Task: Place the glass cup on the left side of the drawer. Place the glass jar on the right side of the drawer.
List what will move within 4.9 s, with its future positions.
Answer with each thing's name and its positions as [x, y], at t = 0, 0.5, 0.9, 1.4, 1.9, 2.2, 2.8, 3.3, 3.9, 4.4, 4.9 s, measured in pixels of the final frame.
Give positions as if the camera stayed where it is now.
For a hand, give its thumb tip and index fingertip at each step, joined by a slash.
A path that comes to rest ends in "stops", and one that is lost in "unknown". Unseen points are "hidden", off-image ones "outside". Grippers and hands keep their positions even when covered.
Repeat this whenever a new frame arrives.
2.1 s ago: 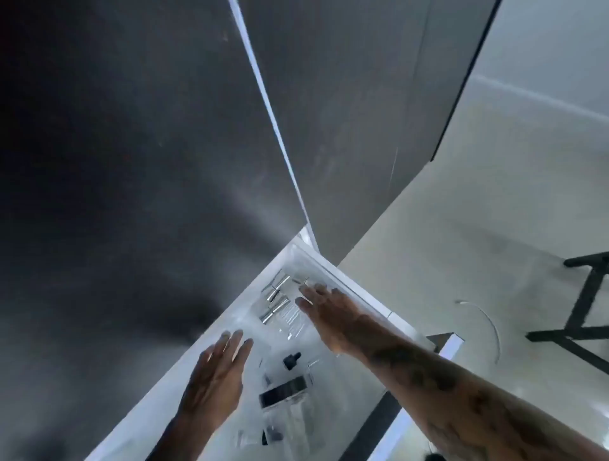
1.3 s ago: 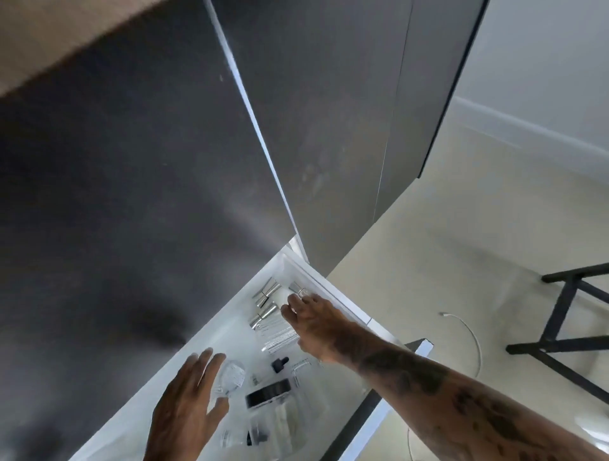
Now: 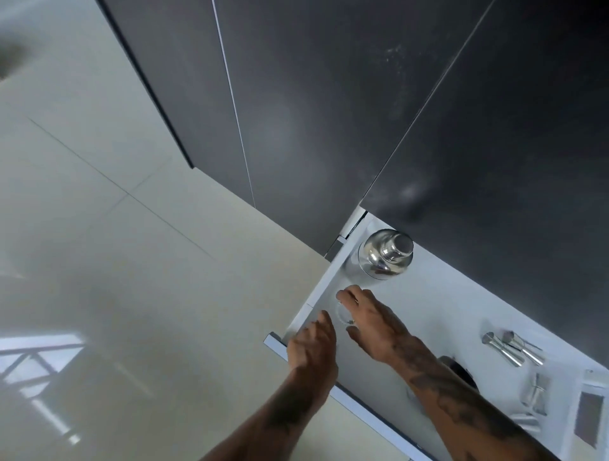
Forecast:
ribbed glass cup: hidden hidden hidden [471, 405] [449, 403] [431, 402] [364, 370] [360, 370] [344, 366] stops
ribbed glass cup: hidden hidden [505, 428] [502, 445] [532, 458] [559, 432] [386, 338] [374, 334] stops
glass jar with black lid: [451, 376] [451, 376] [451, 376] [451, 376] [451, 376] [451, 376] [451, 376] [451, 376] [451, 376] [449, 401] [538, 459]
left hand: [323, 349]/[321, 317] [334, 367]/[318, 327] [381, 390]/[384, 394] [509, 448]/[494, 426] [514, 449]/[488, 406] outside/[489, 415] [391, 404]/[368, 380] [369, 375]/[359, 358] [430, 356]/[429, 341] [417, 347]/[411, 329] [538, 443]/[529, 436]
right hand: [347, 325]/[338, 290] [346, 336]/[347, 292] outside/[523, 448] [489, 447]/[509, 451] [508, 455]/[540, 446] [521, 445]/[578, 416] [382, 358]/[385, 328] [372, 356]/[371, 318] [493, 398]/[494, 397] [454, 386]/[473, 384] outside/[553, 439]

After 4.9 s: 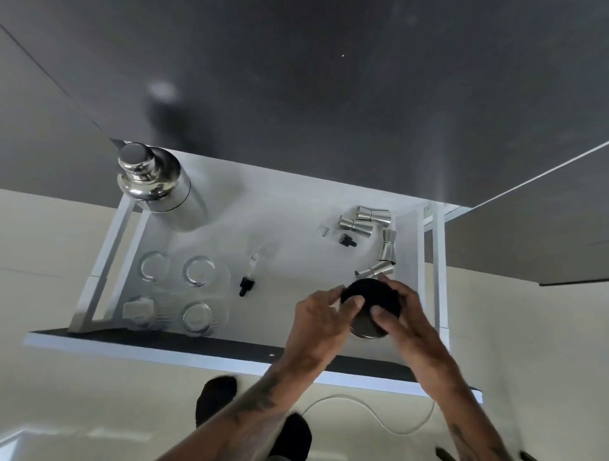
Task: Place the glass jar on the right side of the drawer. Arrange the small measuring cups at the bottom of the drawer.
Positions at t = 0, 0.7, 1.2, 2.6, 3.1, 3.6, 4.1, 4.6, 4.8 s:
glass jar with black lid: [370, 308] [375, 331] stops
small dropper bottle with black cap: [250, 275] [261, 295] [270, 312] [257, 337] stops
small dropper bottle with black cap: [339, 237] [328, 234] [307, 316] [275, 342] stops
steel measuring jigger: [374, 271] [374, 271] [374, 271] [370, 274] [368, 284] [301, 299] [285, 319] stops
steel measuring jigger: [355, 226] [355, 226] [355, 226] [355, 226] [364, 232] [273, 284] [262, 316] stops
steel measuring jigger: [374, 216] [374, 216] [374, 216] [374, 216] [374, 216] [374, 216] [374, 216] [341, 232] [326, 239]
left hand: [359, 294]/[359, 292] [256, 276]/[252, 255] [262, 315]/[272, 292] [304, 282]/[308, 280] [359, 228]/[366, 221] [265, 304]/[272, 282] [242, 319]/[272, 297] [381, 227]/[396, 214] [381, 228]/[391, 221]
right hand: [368, 313]/[381, 283] [333, 252]/[335, 230] [305, 324]/[300, 304] [381, 265]/[380, 261] [378, 268]/[377, 275] [302, 311]/[297, 289] [295, 331]/[272, 298] [373, 249]/[399, 237] [383, 256]/[400, 243]

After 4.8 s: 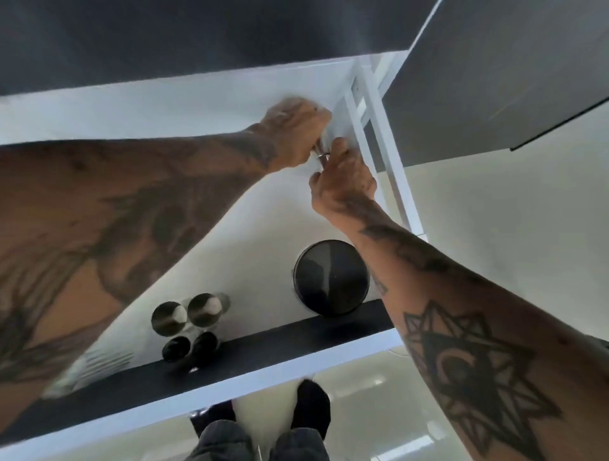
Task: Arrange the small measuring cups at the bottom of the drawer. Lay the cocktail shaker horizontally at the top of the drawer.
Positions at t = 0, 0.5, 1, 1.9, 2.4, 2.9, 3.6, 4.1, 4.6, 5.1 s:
glass jar with black lid: [330, 277] [330, 277] [330, 277] [278, 298] [251, 308] stops
steel measuring jigger: [230, 180] [168, 232] [165, 277] stops
steel measuring jigger: [323, 157] [216, 237] [196, 275] stops
steel cocktail shaker: outside outside outside outside outside outside [8, 246] outside hidden hidden
left hand: [304, 140]/[315, 126] [177, 253]/[177, 213] [146, 302]/[175, 252] [246, 310]/[239, 270] outside outside outside outside outside outside
right hand: [320, 175]/[335, 150] [224, 254]/[204, 234] [213, 285]/[173, 253] [276, 301]/[268, 254] [38, 219]/[82, 153] outside [136, 220]/[138, 212] [136, 220]/[152, 204] [414, 363]/[445, 343] [350, 431]/[357, 344]

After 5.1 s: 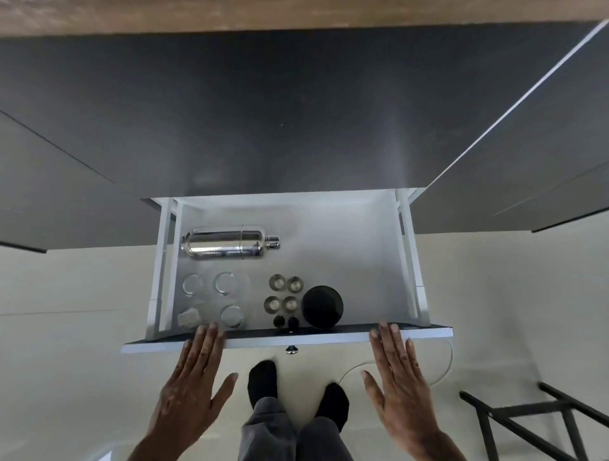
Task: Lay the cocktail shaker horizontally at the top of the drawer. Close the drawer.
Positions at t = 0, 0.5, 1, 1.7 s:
white drawer with dark front: [288, 266] [290, 239] [290, 218] [294, 202]
left hand: [235, 376]/[220, 335] [239, 330]/[222, 291] [235, 271]/[221, 235] [256, 228]/[210, 197]
right hand: [368, 374]/[377, 333] [358, 325]/[372, 290] [347, 264]/[367, 232] [323, 224]/[348, 193]

